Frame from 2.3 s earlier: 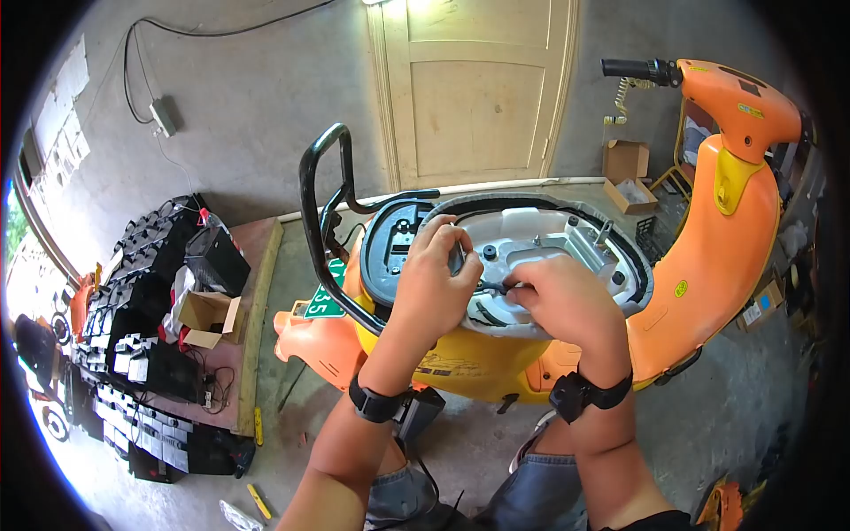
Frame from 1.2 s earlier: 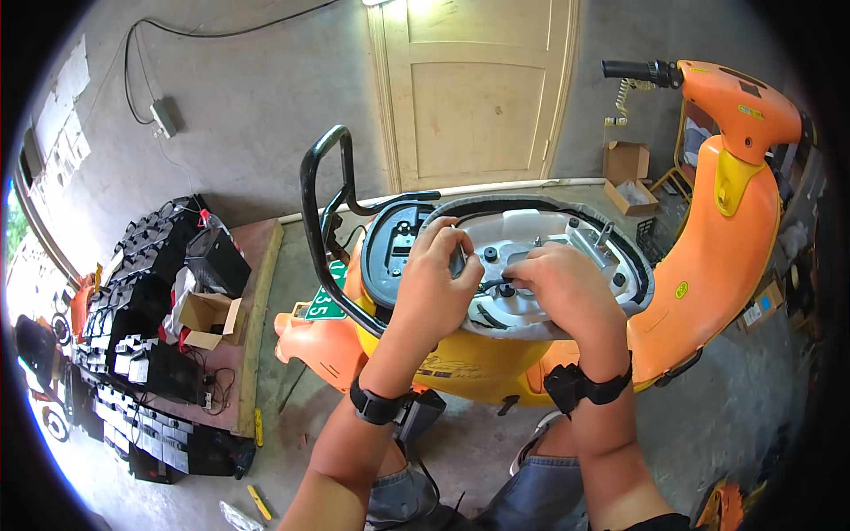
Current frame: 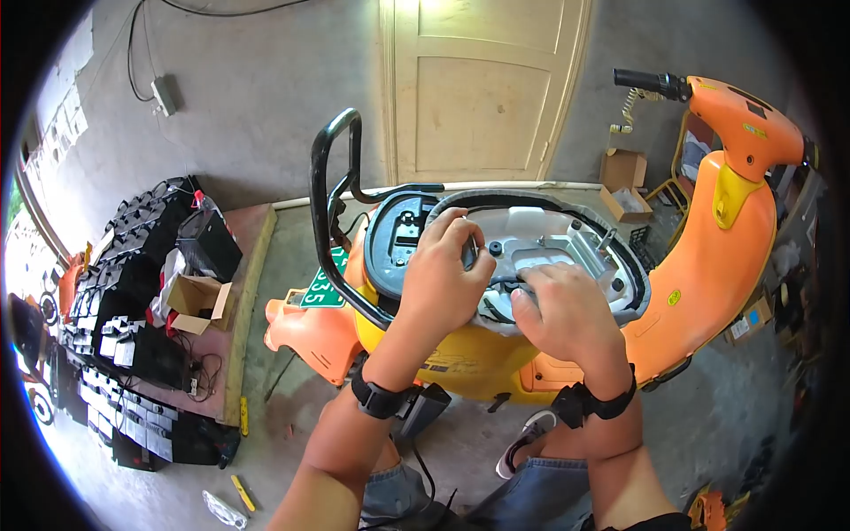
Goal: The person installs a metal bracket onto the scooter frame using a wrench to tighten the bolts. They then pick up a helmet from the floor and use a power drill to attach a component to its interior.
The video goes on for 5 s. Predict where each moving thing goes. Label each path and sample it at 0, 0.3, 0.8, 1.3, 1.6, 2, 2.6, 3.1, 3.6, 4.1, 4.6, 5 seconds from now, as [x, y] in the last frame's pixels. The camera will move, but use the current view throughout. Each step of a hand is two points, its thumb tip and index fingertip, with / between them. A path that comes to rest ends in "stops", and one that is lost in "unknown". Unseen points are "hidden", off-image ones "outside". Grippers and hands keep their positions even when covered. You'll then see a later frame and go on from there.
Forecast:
scooter seat with white plastic underside: [535, 263] [534, 263] [544, 263] [537, 263] [542, 261] [542, 263] [517, 248] [513, 248] [529, 250] [527, 251] [541, 260] [537, 262]
small black wrench: [515, 280] [515, 285] [521, 288] [520, 284] [520, 288] [520, 285] [512, 269] [504, 270] [508, 281] [505, 278] [496, 287] [510, 290]
left hand: [484, 254]/[475, 242] [484, 251]/[473, 240] [483, 252]/[472, 242] [485, 251]/[474, 240] [482, 250]/[472, 240] [482, 250]/[471, 241] [471, 244]/[458, 236] [473, 246]/[459, 235] [476, 246]/[462, 239] [471, 252]/[460, 240] [475, 250]/[468, 236] [473, 251]/[467, 236]
right hand: [517, 295]/[533, 295] [520, 294]/[537, 298] [506, 304]/[538, 296] [517, 291]/[539, 294] [520, 292]/[539, 297] [516, 294]/[539, 294] [518, 282]/[526, 272] [502, 276]/[522, 272] [519, 282]/[528, 288] [508, 272]/[521, 287] [505, 285]/[525, 302] [519, 298]/[525, 295]

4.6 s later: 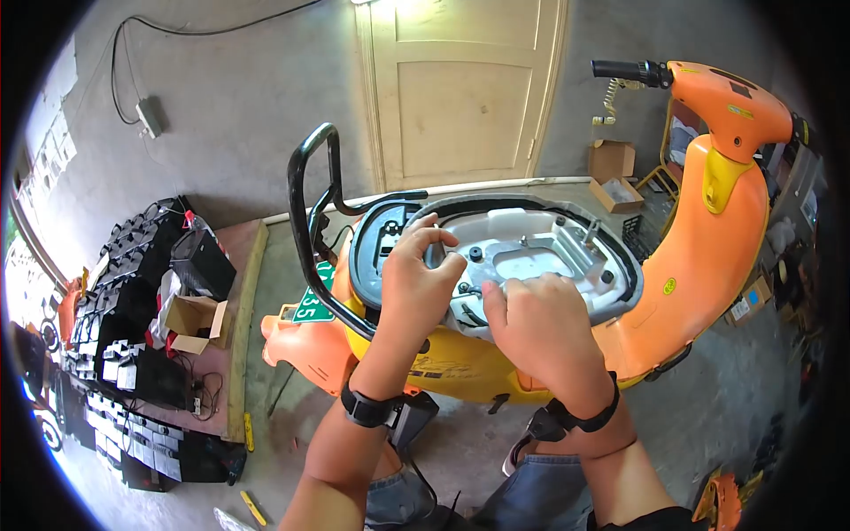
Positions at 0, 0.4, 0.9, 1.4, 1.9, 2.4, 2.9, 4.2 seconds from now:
small black wrench: [479, 293] [495, 295] [494, 279] [493, 283] [489, 283] [496, 284] stops
right hand: [488, 291]/[511, 306] [503, 303]/[510, 299] [509, 286]/[505, 277] [513, 285]/[505, 280] [512, 280]/[501, 275] [501, 287]/[504, 282] [478, 313]/[509, 283] [482, 300]/[522, 289]

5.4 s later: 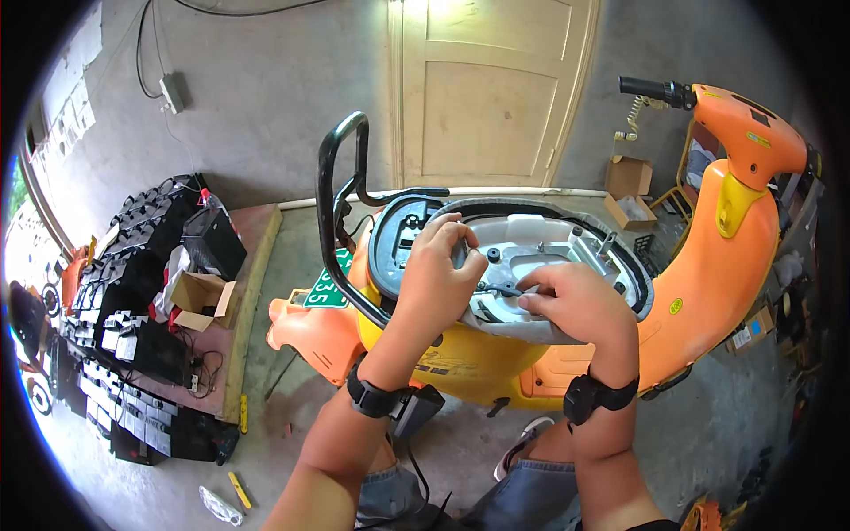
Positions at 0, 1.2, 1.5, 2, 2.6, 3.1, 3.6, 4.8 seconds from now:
right hand: [522, 301]/[525, 291] [529, 282]/[527, 275] [528, 279]/[524, 273] [533, 280]/[526, 284] [522, 273]/[526, 273] [509, 302]/[532, 278] [507, 305]/[532, 277] [513, 312]/[540, 294]

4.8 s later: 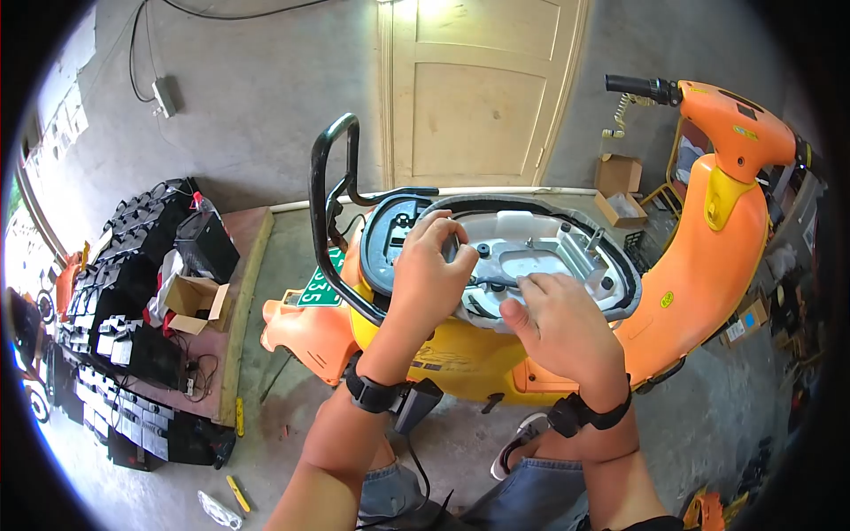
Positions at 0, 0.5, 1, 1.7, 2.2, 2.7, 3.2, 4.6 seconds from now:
small black wrench: [506, 284] [506, 285] [504, 283] [493, 284] [502, 281] [553, 247] [631, 235] [596, 243]
left hand: [464, 249]/[457, 241] [465, 250]/[458, 241] [467, 248]/[460, 239] [468, 248]/[457, 241] [464, 248]/[457, 239] [464, 251]/[457, 239] [458, 251]/[455, 239] [433, 250]/[432, 237]
right hand: [502, 304]/[529, 287] [500, 291]/[527, 291] [510, 290]/[525, 296] [499, 287]/[512, 298] [500, 289]/[513, 298] [541, 256]/[536, 250] [627, 232]/[630, 247] [609, 253]/[597, 242]

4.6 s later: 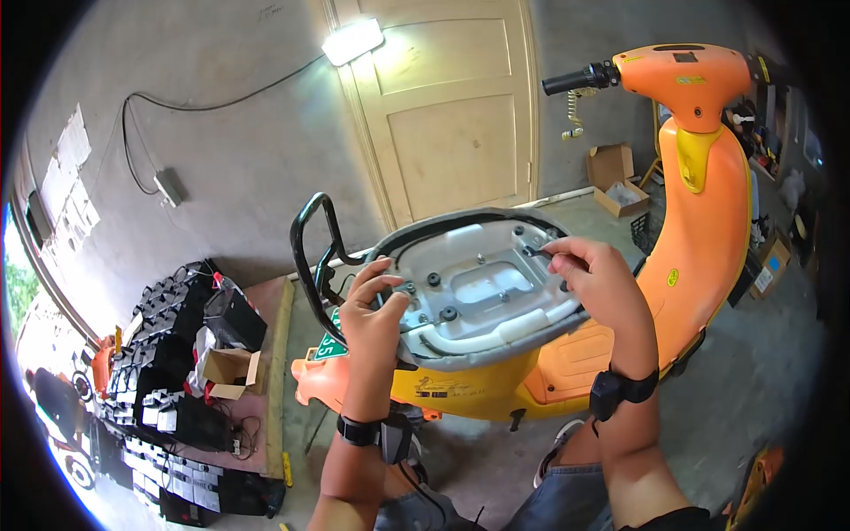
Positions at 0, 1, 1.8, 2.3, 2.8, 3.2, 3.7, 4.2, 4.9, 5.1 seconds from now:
scooter seat with white plastic underside: [483, 284] [471, 308] [477, 304] [470, 307] [474, 306] [475, 305] [475, 306] [470, 305] [470, 304] [462, 306]
small black wrench: [545, 254] [442, 273] [448, 270] [436, 284] [435, 281] [448, 266] [437, 269] stops
left hand: [397, 295]/[396, 285] [416, 282]/[417, 274] stops
right hand: [558, 260]/[548, 252] [449, 283]/[444, 274] [450, 272]/[438, 272] [438, 308]/[447, 297] [418, 299]/[426, 299] [457, 269]/[444, 265] [445, 271]/[426, 276] [430, 303]/[440, 305] [452, 273]/[433, 270] [451, 275]/[429, 280]

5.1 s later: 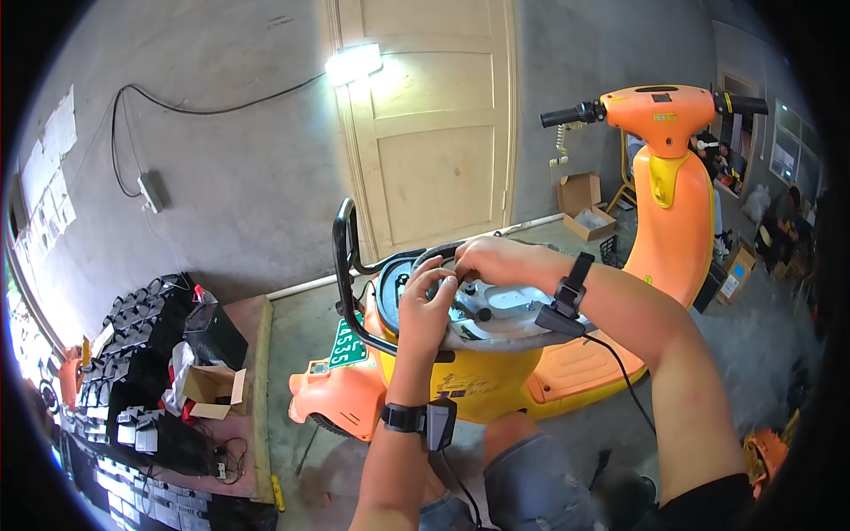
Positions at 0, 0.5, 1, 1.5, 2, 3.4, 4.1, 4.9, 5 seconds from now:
right hand: [474, 276]/[454, 281] [473, 295]/[464, 295] [451, 293]/[453, 294] [476, 281]/[453, 280] [475, 283]/[455, 285] [466, 277]/[460, 267] [460, 286]/[457, 285] [445, 291]/[462, 300] [447, 297]/[460, 303]

